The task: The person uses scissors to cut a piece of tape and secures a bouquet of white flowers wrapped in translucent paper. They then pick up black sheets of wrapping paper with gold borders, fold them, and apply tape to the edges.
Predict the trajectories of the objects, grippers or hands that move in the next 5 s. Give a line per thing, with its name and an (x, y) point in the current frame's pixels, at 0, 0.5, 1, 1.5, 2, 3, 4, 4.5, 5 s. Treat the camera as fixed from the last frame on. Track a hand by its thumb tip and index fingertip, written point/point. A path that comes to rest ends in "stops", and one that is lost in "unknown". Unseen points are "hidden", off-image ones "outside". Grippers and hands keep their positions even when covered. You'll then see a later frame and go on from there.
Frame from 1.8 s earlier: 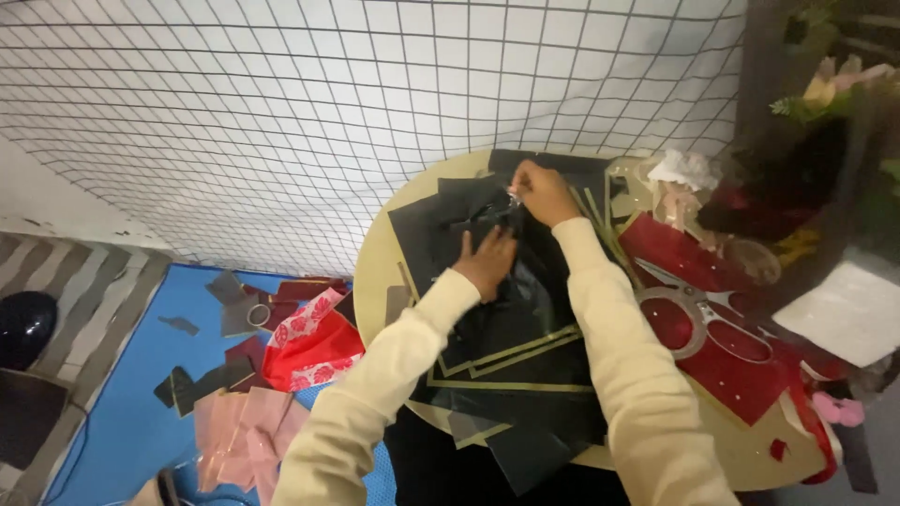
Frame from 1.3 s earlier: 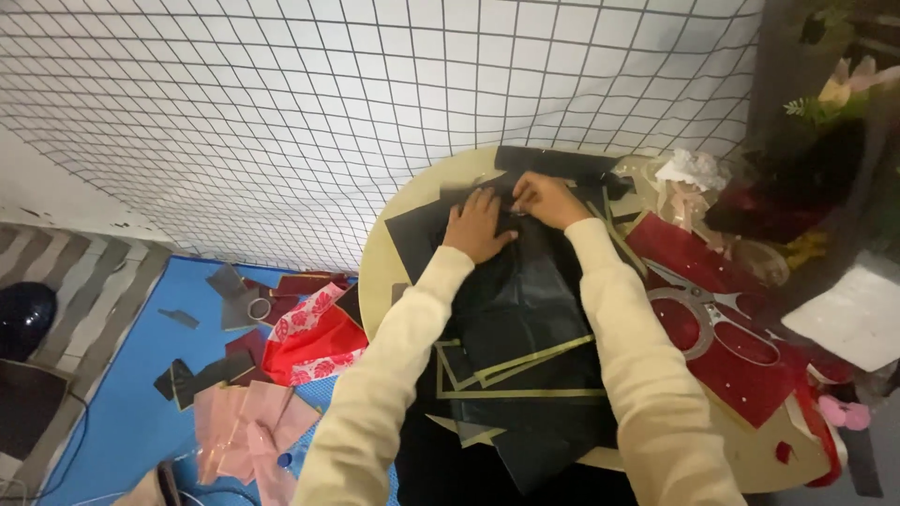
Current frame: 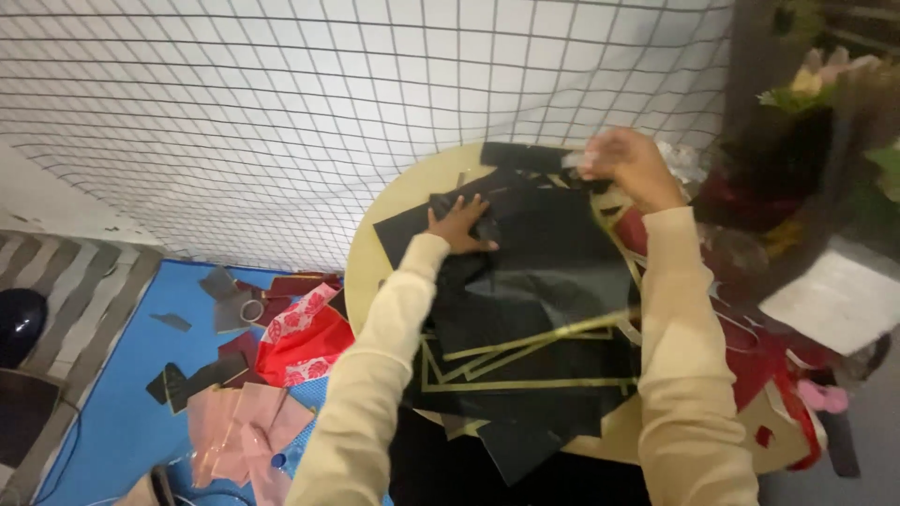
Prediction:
black wrapping sheet with gold border: (532, 274) (537, 284) (537, 284) (537, 284) (537, 284) (517, 276) (514, 263) (495, 261) (505, 266)
piece of clear tape: (575, 162) (647, 257) (772, 397) (897, 415) hidden hidden hidden hidden hidden
left hand: (498, 247)/(483, 200) (610, 250)/(608, 225) (764, 390)/(779, 382) outside (849, 434)/(850, 409) (463, 311)/(462, 240) (456, 320)/(434, 263) (457, 335)/(438, 267) (452, 324)/(440, 269)
right hand: (585, 163)/(587, 147) (658, 263)/(658, 246) (779, 406)/(795, 410) outside (886, 371)/(873, 361) (567, 309)/(559, 287) (493, 293)/(484, 279) (579, 226)/(558, 252) (533, 312)/(536, 276)

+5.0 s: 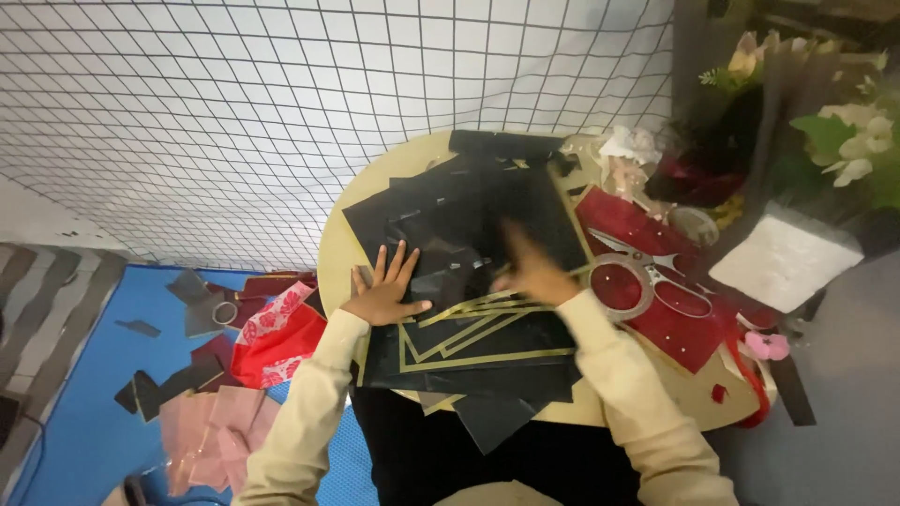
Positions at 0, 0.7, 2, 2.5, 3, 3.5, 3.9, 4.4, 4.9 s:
black wrapping sheet with gold border: (475, 242) (444, 252) (513, 190) (488, 213) (450, 181) (561, 170) (500, 146) (489, 132) (510, 145)
black wrapping sheet with gold border: hidden (513, 219) (605, 180) (592, 194) (573, 217) (536, 258) stops
left hand: (430, 304)/(415, 252) (433, 315)/(398, 234) (440, 287)/(422, 215) (430, 194)/(424, 190) (387, 138)/(385, 133) (490, 169)/(486, 172) (449, 154)/(443, 168) (437, 151)/(434, 172) (456, 170)/(448, 171)
right hand: (506, 286)/(507, 253) (488, 265)/(465, 240) (582, 199)/(556, 198) (579, 208)/(565, 227) (553, 235)/(580, 214) (652, 204)/(618, 199) (635, 232)/(610, 224) (482, 281)/(476, 251) (482, 317)/(487, 293)

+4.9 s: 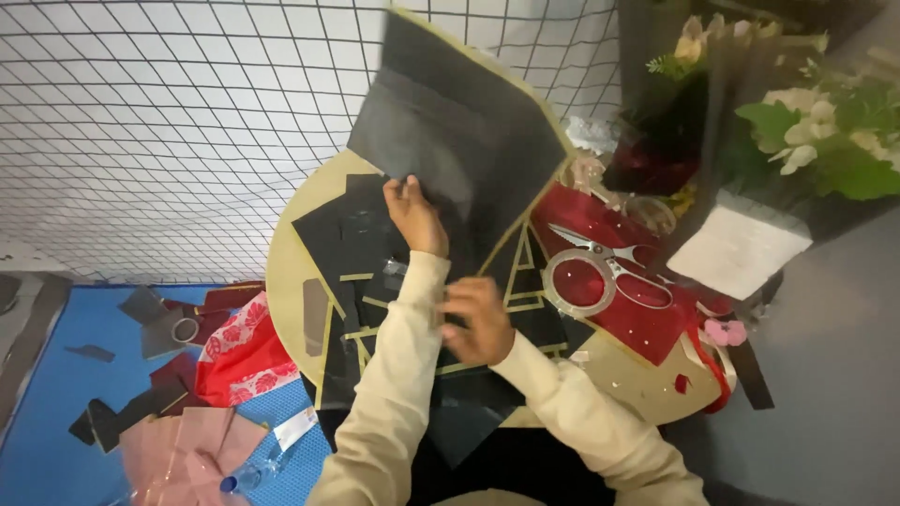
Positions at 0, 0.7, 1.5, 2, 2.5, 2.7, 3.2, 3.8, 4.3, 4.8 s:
black wrapping sheet with gold border: (461, 148) (495, 176) (510, 204) (477, 214) (473, 217) (524, 247) (504, 216) (504, 226) (517, 220) (509, 228)
piece of clear tape: hidden hidden hidden hidden hidden hidden (591, 194) (531, 212) (571, 203) (527, 216)
left hand: (411, 175)/(403, 176) (440, 183)/(438, 180) (455, 189)/(447, 185) (546, 229)/(530, 226) (536, 233)/(532, 242) (532, 230)/(531, 237) (482, 214)/(479, 218) (478, 211)/(479, 213) (486, 218)/(482, 221) (485, 223)/(478, 228)
right hand: (439, 327)/(444, 301) (537, 218)/(553, 194) (583, 198)/(584, 197) (536, 205)/(542, 207) (533, 212)/(537, 209) (537, 211)/(540, 210) (596, 193)/(595, 189) (537, 214)/(540, 209) (572, 195)/(574, 195) (533, 216)/(540, 192)

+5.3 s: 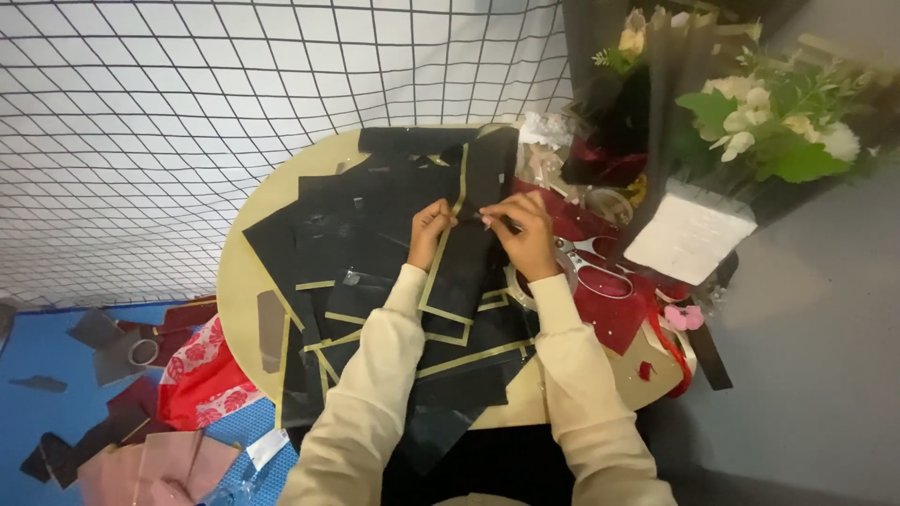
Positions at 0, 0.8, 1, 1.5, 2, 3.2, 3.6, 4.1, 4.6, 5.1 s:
black wrapping sheet with gold border: (471, 232) (476, 232) (479, 214) (477, 224) (472, 232) (453, 207) (468, 262) (477, 299) (471, 296) (466, 302)
piece of clear tape: (481, 216) (482, 221) (506, 206) (528, 198) (507, 205) (543, 214) (537, 232) (541, 208) (534, 213) (528, 213)
left hand: (454, 219)/(444, 225) (467, 220)/(451, 225) (467, 219)/(450, 226) (456, 223)/(443, 223) (452, 210)/(456, 214) (404, 198)/(412, 190) (370, 197)/(376, 182) (440, 218)/(437, 186) (436, 212)/(434, 186) (422, 199)/(415, 191)
right hand: (484, 217)/(481, 210) (488, 209)/(489, 209) (507, 203)/(508, 203) (526, 193)/(530, 178) (502, 205)/(505, 201) (549, 214)/(544, 214) (538, 235)/(531, 231) (550, 205)/(548, 193) (535, 212)/(532, 204) (525, 216)/(523, 213)

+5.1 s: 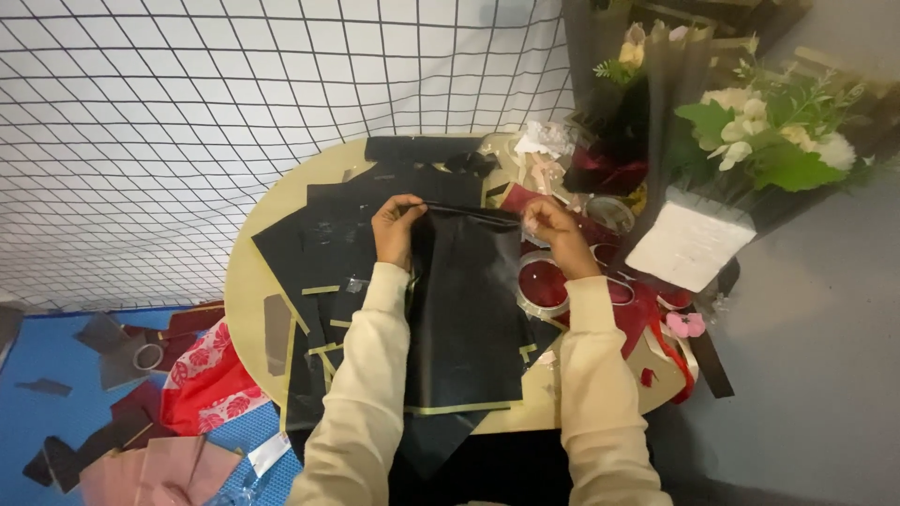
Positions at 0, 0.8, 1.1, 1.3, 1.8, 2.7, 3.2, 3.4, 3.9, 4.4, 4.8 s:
black wrapping sheet with gold border: (467, 309) (463, 323) (457, 323) (446, 309) (450, 302) (451, 301) (501, 239) (498, 199) (487, 244) (463, 258) (463, 255)
piece of clear tape: (529, 222) (510, 237) (502, 241) (523, 241) (620, 281) (707, 299) hidden hidden hidden hidden hidden
left hand: (424, 207)/(418, 200) (487, 226)/(484, 213) (464, 210)/(461, 214) (430, 196)/(428, 199) (446, 200)/(446, 203) (451, 193)/(447, 195) (474, 127)/(468, 131) (484, 167)/(487, 171) (423, 263)/(418, 256) (436, 264)/(420, 241) (432, 230)/(428, 201)
right hand: (526, 226)/(524, 222) (510, 239)/(504, 231) (506, 243)/(502, 241) (527, 240)/(524, 236) (615, 285)/(626, 270) (736, 303)/(744, 297) (715, 282)/(715, 279) (601, 288)/(550, 284) (529, 230)/(530, 221) (493, 244)/(509, 206) (455, 266)/(450, 240)

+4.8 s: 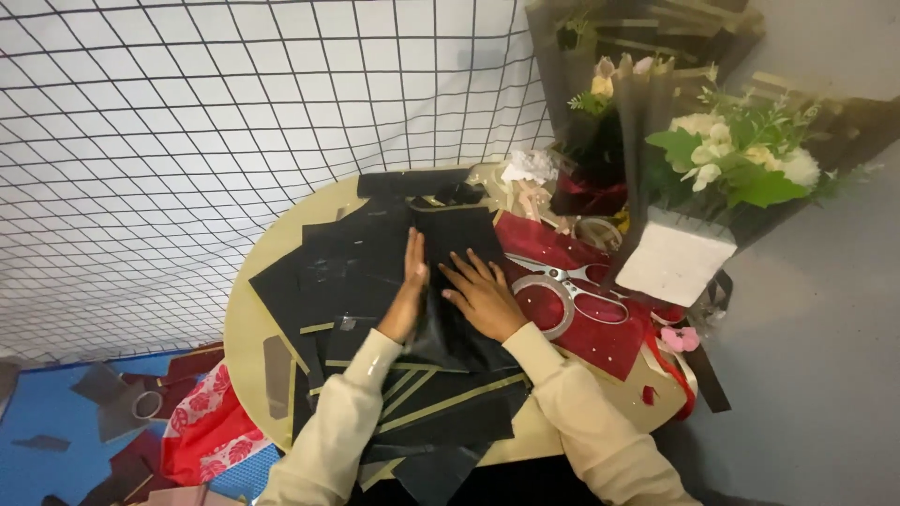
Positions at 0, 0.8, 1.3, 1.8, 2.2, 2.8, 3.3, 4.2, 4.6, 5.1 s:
black wrapping sheet with gold border: (453, 281) (459, 265) (466, 263) (464, 257) (462, 237) (425, 282) (432, 261) (434, 253) stops
left hand: (419, 259)/(415, 231) (460, 286)/(457, 258) (447, 274)/(407, 237) (449, 289)/(433, 264) (450, 289)/(439, 253) (392, 252)/(384, 253) (424, 267)/(418, 264) stops
right hand: (446, 292)/(439, 267) (457, 297)/(466, 257) (469, 301)/(466, 266) (451, 318)/(446, 268) (458, 280)/(508, 231) (457, 331)/(452, 299) (451, 308)/(459, 280) (380, 352)/(380, 353) (380, 347)/(380, 354) (382, 343)/(379, 354)

